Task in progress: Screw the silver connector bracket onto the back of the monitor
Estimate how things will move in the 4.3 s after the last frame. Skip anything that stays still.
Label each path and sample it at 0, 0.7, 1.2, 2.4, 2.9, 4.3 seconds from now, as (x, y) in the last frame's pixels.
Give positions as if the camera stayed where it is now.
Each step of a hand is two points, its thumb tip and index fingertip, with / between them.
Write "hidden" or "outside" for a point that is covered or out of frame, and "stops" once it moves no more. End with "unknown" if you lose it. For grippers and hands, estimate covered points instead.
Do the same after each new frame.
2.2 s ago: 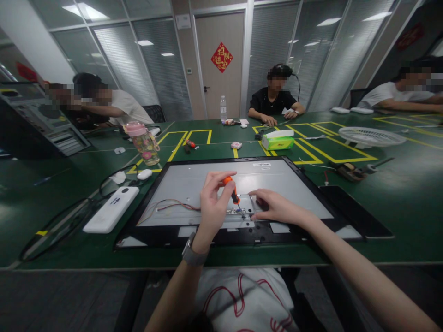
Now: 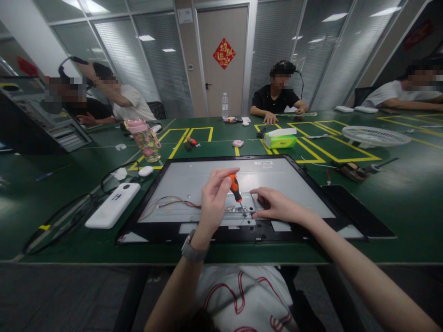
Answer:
left hand: (229, 177)/(239, 171) (227, 177)/(238, 175) (234, 180)/(240, 178) (237, 181)/(241, 174) (237, 181)/(239, 173) (233, 179)/(240, 175)

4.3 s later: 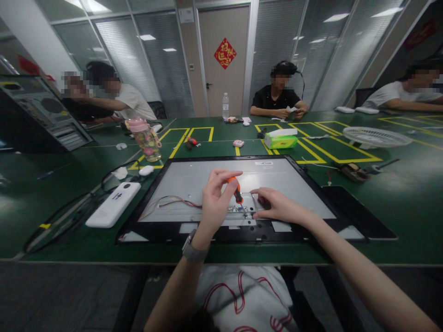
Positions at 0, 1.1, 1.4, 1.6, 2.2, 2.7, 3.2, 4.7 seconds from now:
left hand: (234, 179)/(241, 175) (237, 181)/(242, 173) (234, 180)/(240, 171) (231, 178)/(238, 168) (240, 183)/(241, 173) (231, 178)/(238, 169) (230, 177)/(237, 166) (237, 180)/(235, 165)

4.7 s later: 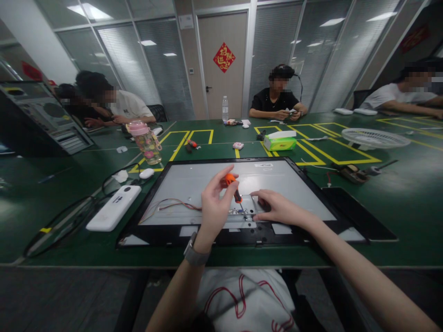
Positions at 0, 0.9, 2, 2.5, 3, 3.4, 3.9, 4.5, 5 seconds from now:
orange and black screwdriver: (237, 195) (237, 196) (201, 198) (207, 198) (201, 200) (205, 199) (206, 200) (203, 202) (206, 209)
left hand: (236, 183)/(234, 167) (233, 181)/(239, 174) (202, 188)/(192, 178) (210, 191)/(204, 179) (202, 190)/(194, 178) (206, 190)/(202, 179) (207, 191)/(203, 182) (195, 196)/(200, 185) (198, 201)/(204, 196)
right hand: (253, 219)/(249, 198) (253, 219)/(249, 198) (255, 218)/(250, 199) (256, 216)/(250, 199) (257, 215)/(255, 208) stops

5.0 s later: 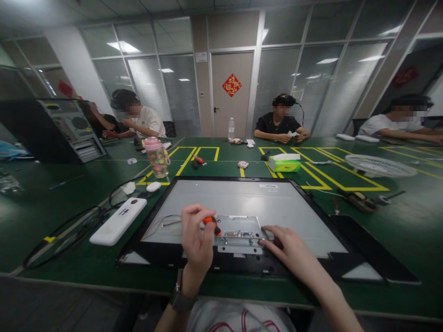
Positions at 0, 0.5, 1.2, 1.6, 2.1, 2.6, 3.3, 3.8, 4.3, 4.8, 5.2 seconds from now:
left hand: (207, 220)/(213, 215) (199, 214)/(205, 207) (198, 218)/(205, 208) (194, 217)/(205, 206) (209, 218)/(212, 211) (204, 216)/(206, 203) (206, 217)/(208, 202) (204, 215)/(206, 203) (207, 213)/(205, 204) (203, 212)/(203, 199) (205, 212)/(203, 203)

